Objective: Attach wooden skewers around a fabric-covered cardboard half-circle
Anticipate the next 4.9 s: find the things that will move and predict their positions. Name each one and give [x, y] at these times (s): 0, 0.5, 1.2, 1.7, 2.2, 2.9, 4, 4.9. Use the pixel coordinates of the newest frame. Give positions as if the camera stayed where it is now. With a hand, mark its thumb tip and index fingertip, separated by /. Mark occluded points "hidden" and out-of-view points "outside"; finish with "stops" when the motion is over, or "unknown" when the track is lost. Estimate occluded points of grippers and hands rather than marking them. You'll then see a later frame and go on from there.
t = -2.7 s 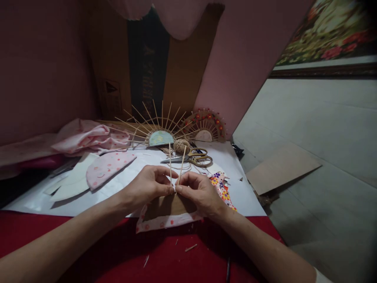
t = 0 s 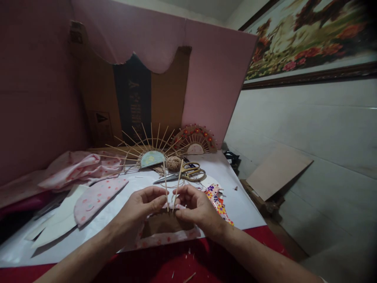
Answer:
fabric-edged cardboard half-circle with two skewers: [166, 226] [171, 211] [172, 213] [169, 227] [167, 230] [167, 231] [168, 226] [170, 221]
left hand: [169, 196]/[169, 196] [172, 211]/[173, 204] [173, 214]/[171, 207] [173, 205]/[171, 208] [174, 207]/[170, 213] [175, 208]/[171, 213] [172, 202]/[174, 206] [171, 200]/[169, 205]
right hand: [178, 215]/[176, 194] [179, 202]/[180, 186] [178, 201]/[178, 196] [175, 213]/[175, 199] [175, 211]/[174, 204] [175, 211]/[174, 204] [178, 211]/[176, 194] [179, 207]/[180, 189]

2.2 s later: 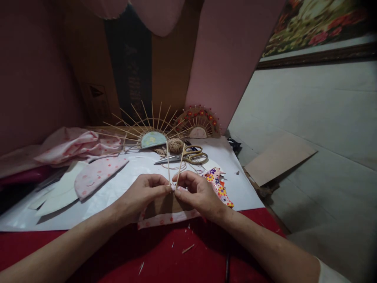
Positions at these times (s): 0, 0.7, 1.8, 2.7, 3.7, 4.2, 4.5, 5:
fabric-edged cardboard half-circle with two skewers: [167, 208] [167, 208] [168, 203] [170, 199] [168, 190] [165, 188] [160, 192] [158, 192]
left hand: [175, 186]/[170, 192] [176, 187]/[171, 192] [173, 182]/[174, 186] [171, 180]/[169, 184] [165, 171]/[164, 178] [158, 169]/[159, 169] [109, 153]/[108, 154] [90, 127]/[93, 125]
right hand: [175, 190]/[175, 184] [175, 190]/[175, 183] [178, 190]/[177, 174] [179, 187]/[182, 170] [176, 189]/[177, 178] [177, 190]/[177, 175] [177, 195]/[173, 181] [175, 197]/[166, 191]

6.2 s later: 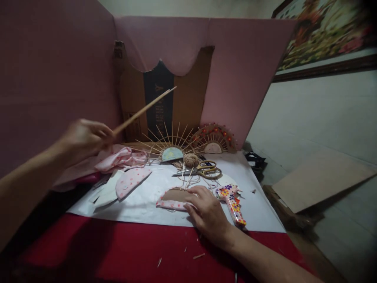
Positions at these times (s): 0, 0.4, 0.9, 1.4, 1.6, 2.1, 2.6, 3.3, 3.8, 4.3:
bunch of wooden skewers: hidden [174, 141] [160, 146] [145, 145] [155, 151] [156, 172] [157, 183] [141, 168] [132, 160] [161, 163]
gold-handled scissors: [200, 172] [200, 172] [200, 172] [200, 172] [200, 172] [200, 172] [202, 171] [231, 159] [230, 180] [202, 193]
right hand: [189, 202]/[185, 202] [169, 171]/[171, 159] [143, 168]/[146, 172] [138, 169]/[144, 176] [138, 165]/[148, 176] [146, 182]/[152, 193] [212, 172]/[205, 169] [248, 162]/[239, 152] [237, 192]/[229, 185] [196, 205]/[202, 203]

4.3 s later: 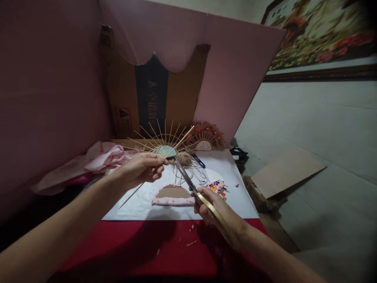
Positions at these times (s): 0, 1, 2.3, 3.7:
bunch of wooden skewers: [158, 166] [166, 183] [168, 182] [161, 179]
gold-handled scissors: [197, 193] [193, 198] [183, 196] [175, 197]
left hand: [165, 162]/[167, 163] [171, 167]/[170, 173] [166, 185]/[167, 193] [155, 185]/[159, 188]
right hand: [192, 205]/[196, 202] [188, 211]/[190, 203] [175, 209]/[177, 204] [163, 208]/[166, 203]

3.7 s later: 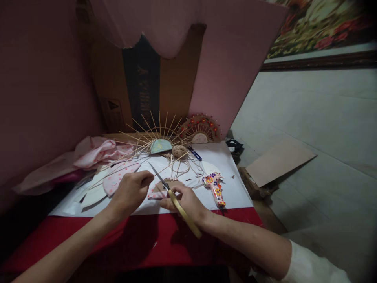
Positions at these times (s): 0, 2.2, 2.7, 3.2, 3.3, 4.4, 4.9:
bunch of wooden skewers: [155, 175] [163, 176] [157, 172] [158, 174] [156, 174] [155, 175] [124, 202]
gold-handled scissors: [170, 193] [174, 197] [169, 194] [170, 198] [170, 199] [164, 198] [168, 195]
left hand: [149, 180]/[154, 183] [154, 182]/[153, 189] [149, 175]/[149, 181] [150, 181]/[151, 186] [150, 180]/[151, 184] [146, 182]/[146, 187] [147, 191]/[155, 193]
right hand: [157, 204]/[161, 199] [164, 199]/[164, 201] [156, 204]/[158, 197] [156, 205]/[161, 205] [156, 204]/[161, 203] [154, 204]/[156, 200] [159, 200]/[163, 206]

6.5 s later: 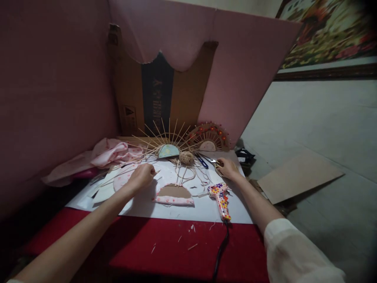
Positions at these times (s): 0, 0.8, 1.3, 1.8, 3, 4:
bunch of wooden skewers: [147, 182] [177, 182] [179, 201] [178, 201] [178, 202] [199, 183]
left hand: [153, 173]/[155, 177] [187, 167]/[182, 173] [190, 184]/[188, 192] [189, 185]/[188, 193] [192, 186]/[188, 194] [196, 194]/[199, 197]
right hand: [219, 167]/[217, 161] [187, 168]/[182, 168] [188, 178]/[186, 185] [187, 180]/[188, 191] [193, 174]/[185, 183] [210, 161]/[207, 169]

